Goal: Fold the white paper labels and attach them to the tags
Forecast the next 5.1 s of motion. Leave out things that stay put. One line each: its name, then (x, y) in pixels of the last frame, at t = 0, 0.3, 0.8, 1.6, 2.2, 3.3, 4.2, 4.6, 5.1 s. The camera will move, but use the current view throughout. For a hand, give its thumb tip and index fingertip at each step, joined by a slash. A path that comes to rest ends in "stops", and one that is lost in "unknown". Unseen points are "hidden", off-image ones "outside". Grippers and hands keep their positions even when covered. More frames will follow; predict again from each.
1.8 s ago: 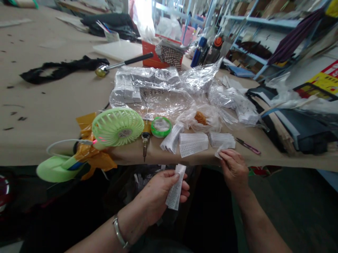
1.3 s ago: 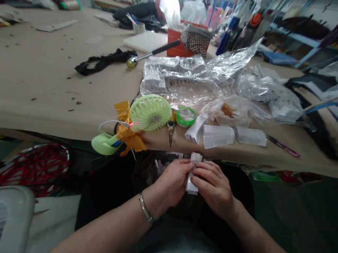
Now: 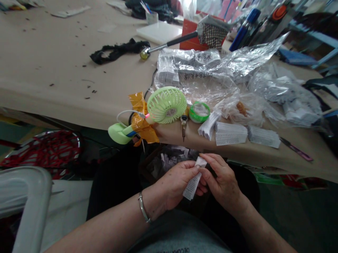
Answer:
white paper label set: (194, 179) (193, 179) (192, 181) (190, 187) (182, 181) (182, 150) (182, 146) (174, 148) hidden
left hand: (207, 168)/(207, 172) (207, 168)/(206, 173) (203, 167)/(204, 175) (202, 175)/(202, 182) (192, 167)/(196, 172) (180, 147)/(185, 152) (180, 145)/(184, 151) (172, 151)/(176, 146) (179, 159)/(182, 159)
right hand: (203, 168)/(199, 156) (202, 169)/(198, 159) (202, 165)/(200, 167) (197, 178)/(193, 172) (191, 170)/(187, 158) (186, 147)/(186, 150) (186, 147)/(186, 147) (204, 123)/(200, 116) (213, 142)/(214, 135)

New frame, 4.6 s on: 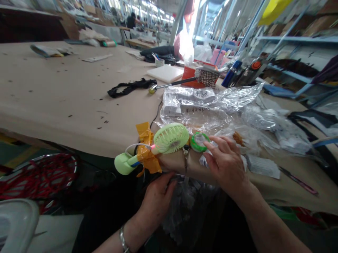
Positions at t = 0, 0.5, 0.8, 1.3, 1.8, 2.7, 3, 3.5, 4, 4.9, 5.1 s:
white paper label set: hidden hidden hidden (212, 187) (207, 197) (212, 203) (212, 204) (213, 206) (206, 206) (201, 227) (202, 231)
left hand: (175, 182)/(179, 176) (182, 191)/(185, 191) (191, 195)/(195, 197) (214, 179)/(219, 182) (213, 187)/(215, 190) (219, 191)/(221, 194) (218, 193)/(220, 197) (222, 195)/(223, 199) (216, 194)/(215, 199) (214, 214)/(216, 222) (216, 219)/(214, 232)
right hand: (206, 155)/(202, 148) (215, 173)/(216, 166) (214, 174)/(211, 170) (221, 203)/(216, 202) (231, 178)/(229, 175) (236, 195)/(239, 183) (256, 184)/(258, 173) (227, 213)/(221, 214) (212, 216)/(205, 216) (210, 221)/(196, 197) (216, 225)/(204, 211)

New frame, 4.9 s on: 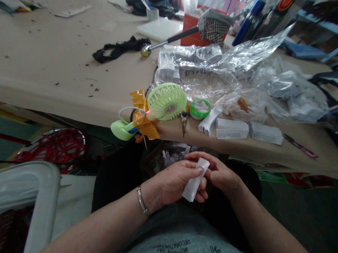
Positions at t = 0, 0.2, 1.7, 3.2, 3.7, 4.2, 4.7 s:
white paper label set: (195, 180) (195, 182) (180, 149) (180, 143) hidden hidden hidden
white paper label set: hidden hidden hidden hidden (210, 133) (206, 149) (205, 157)
left hand: (207, 169)/(208, 176) (209, 174)/(207, 183) (186, 151)/(189, 155) (179, 148)/(183, 147) (191, 153)/(194, 156) (214, 143)/(215, 145) (213, 149)/(215, 153)
right hand: (203, 175)/(192, 158) (208, 178)/(198, 169) (188, 148)/(188, 151) (205, 146)/(204, 144) (213, 141)/(208, 137) (217, 156)/(215, 151) (229, 143)/(227, 141)

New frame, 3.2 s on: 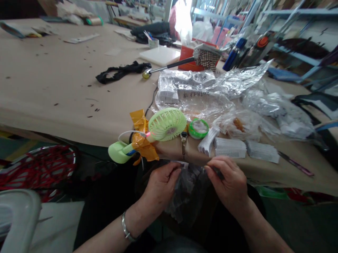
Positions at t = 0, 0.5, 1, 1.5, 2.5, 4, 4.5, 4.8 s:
white paper label set: hidden (210, 153) (208, 171) (207, 179) (214, 186) (207, 189) (211, 204) (206, 206)
left hand: (180, 170)/(184, 169) (192, 175)/(196, 179) (215, 165)/(216, 167) (214, 171)/(217, 175) (222, 176)/(223, 181) (217, 178)/(219, 182) (221, 193)/(223, 202) (218, 196)/(219, 203)
right hand: (207, 168)/(206, 166) (214, 162)/(209, 157) (220, 180)/(217, 174) (230, 163)/(227, 162) (250, 168)/(260, 154) (217, 193)/(217, 185) (211, 186)/(208, 184) (207, 187)/(206, 186)

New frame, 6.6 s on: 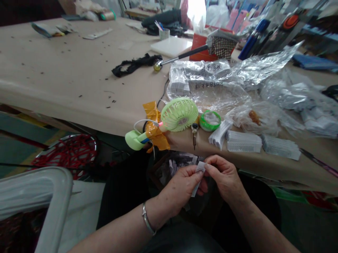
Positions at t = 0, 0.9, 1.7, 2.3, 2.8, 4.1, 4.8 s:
white paper label set: (198, 178) (193, 155) (187, 155) hidden hidden hidden hidden
white paper label set: hidden hidden hidden hidden (224, 145) (225, 179) (221, 180)
left hand: (206, 172)/(208, 180) (191, 152)/(195, 156) (185, 157)/(188, 155) (190, 167)/(193, 168) (215, 163)/(218, 169) (232, 167)/(239, 173) (226, 169)/(231, 174)
right hand: (205, 165)/(206, 169) (197, 152)/(196, 157) (211, 144)/(209, 143) (224, 151)/(225, 143) (227, 161)/(225, 161) (229, 185)/(225, 187) (275, 165)/(272, 159)

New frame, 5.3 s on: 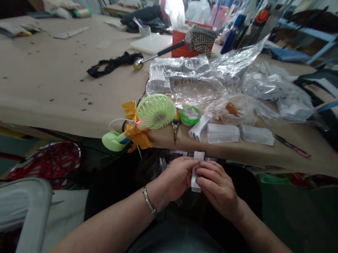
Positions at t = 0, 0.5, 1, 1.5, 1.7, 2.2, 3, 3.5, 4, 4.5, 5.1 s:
white paper label set: (197, 172) (194, 173) (196, 180) (196, 188) (194, 185) (187, 178) (174, 155) (175, 151) (175, 149) (171, 151) hidden
left hand: (205, 164)/(207, 167) (202, 160)/(205, 166) (203, 165)/(208, 172) (206, 175)/(208, 182) (206, 173)/(205, 181) (199, 165)/(198, 175) (176, 157)/(180, 161) (172, 150)/(177, 154) (172, 148)/(177, 152) (171, 156)/(175, 158) (186, 159)/(189, 163)
right hand: (203, 182)/(197, 184) (200, 182)/(193, 184) (206, 164)/(202, 155) (206, 179)/(197, 171) (202, 175)/(194, 167) (197, 167)/(194, 153) (178, 152)/(179, 155) (178, 149)/(178, 151) (178, 146)/(178, 149) (193, 154)/(190, 151) (205, 147)/(201, 145)

